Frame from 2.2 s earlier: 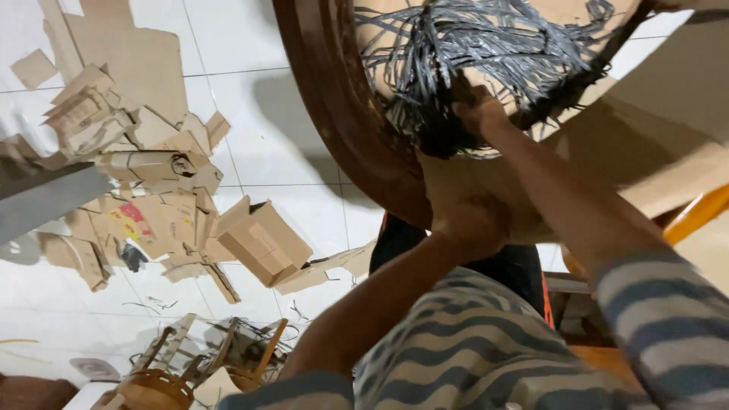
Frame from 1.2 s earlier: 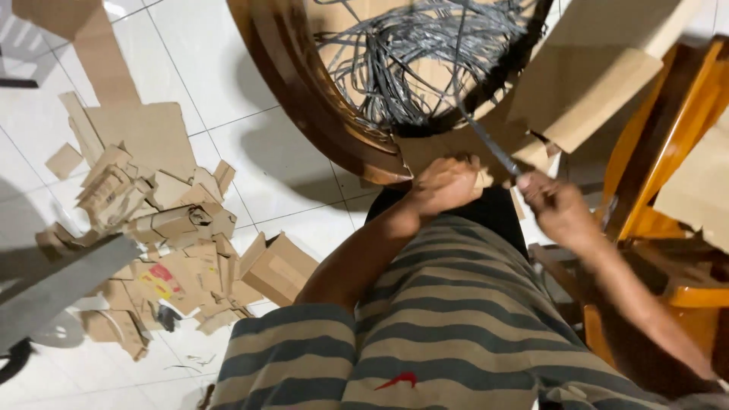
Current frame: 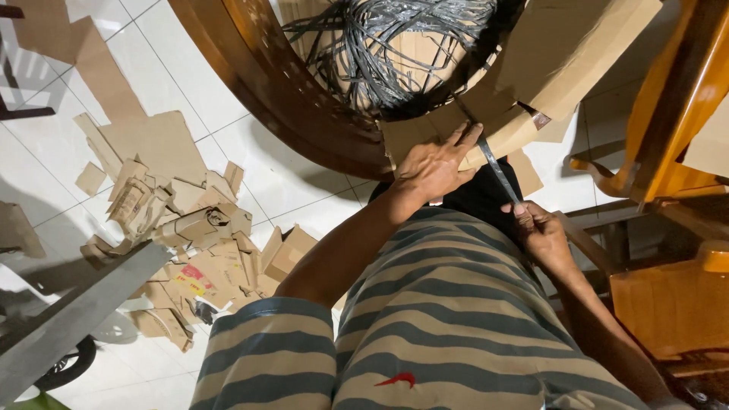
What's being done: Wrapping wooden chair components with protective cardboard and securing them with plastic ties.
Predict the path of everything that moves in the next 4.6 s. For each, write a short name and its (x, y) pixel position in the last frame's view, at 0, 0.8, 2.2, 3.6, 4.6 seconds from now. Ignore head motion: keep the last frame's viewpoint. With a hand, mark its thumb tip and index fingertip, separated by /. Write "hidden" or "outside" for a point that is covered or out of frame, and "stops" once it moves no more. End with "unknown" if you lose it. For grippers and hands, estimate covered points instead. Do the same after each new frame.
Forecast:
gray plastic tie strip: (493, 165) (492, 173) (461, 148) (468, 135) (474, 136)
left hand: (475, 175)/(483, 124) (484, 163)/(468, 128) (467, 146)/(464, 137) (456, 149)/(449, 140) (479, 143)/(475, 131)
right hand: (518, 204)/(505, 212) (514, 204)/(505, 207) (461, 158)/(452, 159) (489, 124)/(488, 105) (496, 79)/(481, 83)

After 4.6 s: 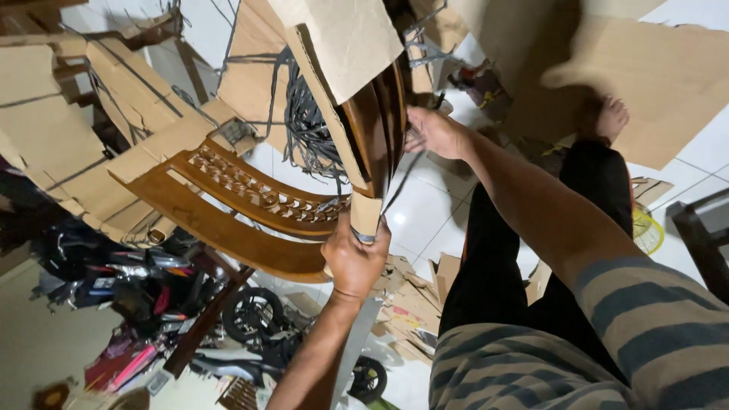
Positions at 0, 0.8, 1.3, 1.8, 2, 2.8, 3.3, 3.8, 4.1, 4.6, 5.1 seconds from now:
gray plastic tie strip: (395, 194) (402, 192) (409, 205) (409, 203) (410, 222) (393, 230) (373, 258) (360, 256) (343, 235) (328, 243) (364, 231)
left hand: (379, 216)/(363, 211) (382, 216)/(365, 214) (392, 210)/(361, 195) (389, 219)/(361, 192) (389, 235)/(361, 210) (372, 233)/(384, 220) (365, 243)/(374, 240) (346, 224)/(363, 224) (370, 220)/(378, 207) (348, 228)/(366, 246) (351, 227)/(368, 231)
right hand: (399, 104)/(393, 116) (419, 141)/(413, 137) (428, 158)/(426, 175) (426, 192)/(431, 203) (423, 211)/(424, 221) (407, 252)/(417, 248) (368, 290)/(384, 280) (354, 286)/(366, 281) (309, 265)/(326, 258) (319, 279)/(322, 253) (375, 230)/(376, 230)

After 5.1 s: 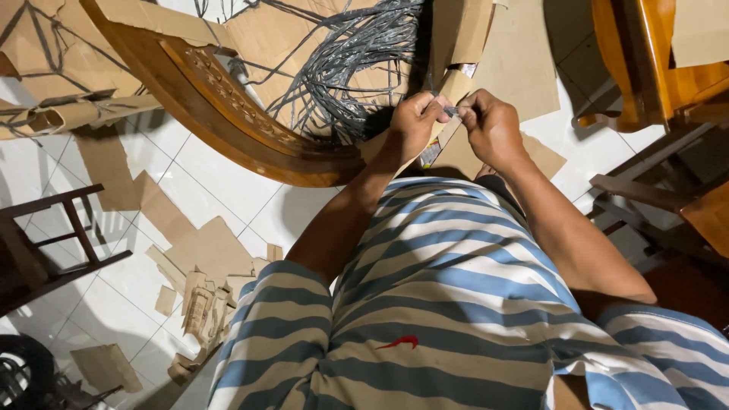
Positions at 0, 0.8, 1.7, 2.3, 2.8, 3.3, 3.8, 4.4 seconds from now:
left hand: (445, 100)/(449, 112) (442, 97)/(447, 108) (451, 100)/(445, 114) (443, 100)/(440, 110) (445, 92)/(446, 103) (439, 91)/(432, 80) (447, 120)/(442, 111) (437, 112)/(440, 121)
right hand: (462, 108)/(461, 109) (456, 111)/(452, 105) (467, 88)/(463, 113) (441, 110)/(447, 84) (446, 113)/(450, 100) (458, 113)/(455, 114) (456, 102)/(454, 111) (459, 100)/(468, 111)

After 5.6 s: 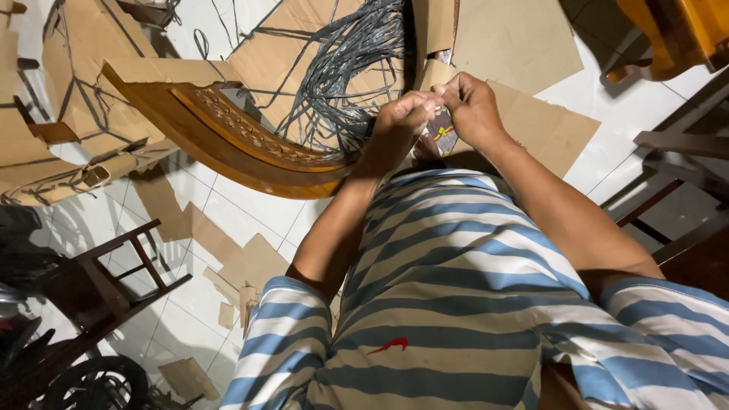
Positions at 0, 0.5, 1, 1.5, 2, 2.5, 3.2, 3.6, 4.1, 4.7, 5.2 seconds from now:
gray plastic tie strip: (435, 98) (432, 98) (431, 98) (445, 101) (446, 99) (454, 87) (449, 91) (442, 93) (448, 83) (446, 89) (443, 85)
left hand: (434, 107)/(437, 117) (409, 80)/(418, 92) (421, 96)/(393, 61) (444, 101)/(445, 99) (442, 86)/(427, 105) (448, 86)/(453, 94) (447, 83)/(420, 101) (438, 88)/(441, 93) (441, 84)/(428, 101) (443, 91)/(434, 100) (438, 86)/(435, 100)
right hand: (439, 86)/(447, 100) (451, 96)/(453, 108) (451, 94)/(454, 107) (448, 93)/(452, 106) (455, 98)/(458, 110) (454, 94)/(461, 98) (461, 91)/(461, 98) (452, 98)/(444, 93) (459, 66)/(456, 87) (459, 82)/(473, 95) (447, 89)/(455, 92)

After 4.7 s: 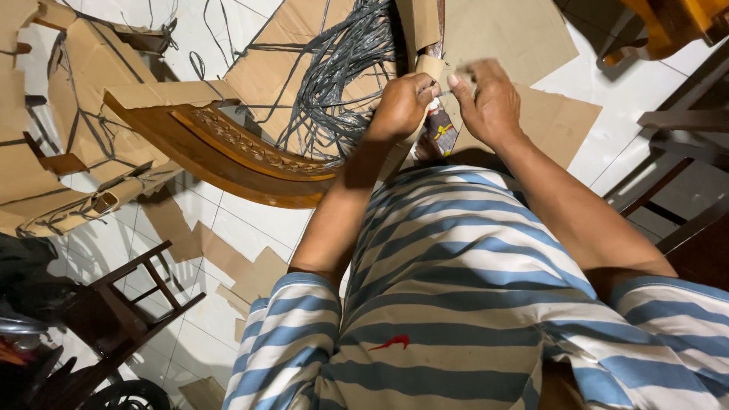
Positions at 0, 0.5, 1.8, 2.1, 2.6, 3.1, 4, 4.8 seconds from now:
left hand: (436, 90)/(428, 100) (431, 86)/(429, 100) (431, 82)/(432, 91) (415, 95)/(428, 77) (426, 95)/(424, 77) (425, 96)/(418, 72) (425, 93)/(413, 76) (415, 106)/(416, 84)
right hand: (451, 80)/(466, 91) (440, 87)/(448, 90) (438, 98)/(435, 101) (439, 97)/(434, 95) (436, 98)/(432, 95) (444, 104)/(434, 94) (432, 91)/(435, 79) (445, 74)/(451, 85)

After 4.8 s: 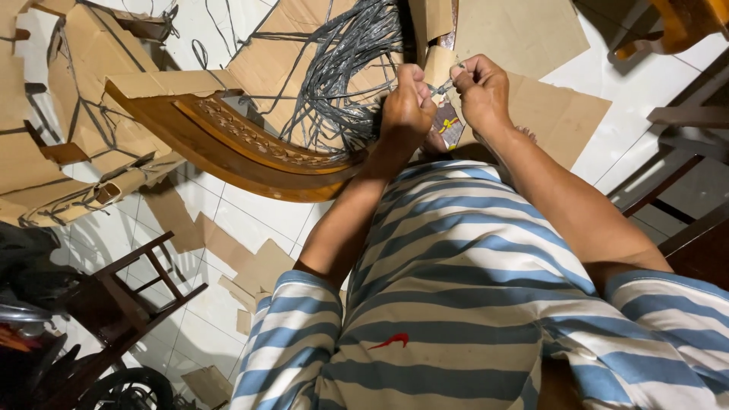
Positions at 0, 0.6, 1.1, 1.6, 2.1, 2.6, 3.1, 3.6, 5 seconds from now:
large creased cardboard sheet: hidden hidden hidden hidden outside outside outside outside (601, 117)
left hand: (423, 101)/(424, 79) (414, 151)/(406, 131) (416, 162)/(396, 133) (388, 180)/(375, 156) (379, 181)/(370, 145) (378, 188)/(375, 143) (414, 156)/(370, 120) (398, 151)/(364, 134) (358, 109)/(368, 90)
right hand: (454, 68)/(460, 79) (478, 81)/(475, 85) (471, 101)/(468, 99) (533, 156)/(535, 157) (534, 203)/(535, 205) (603, 153)/(598, 151) outside outside outside

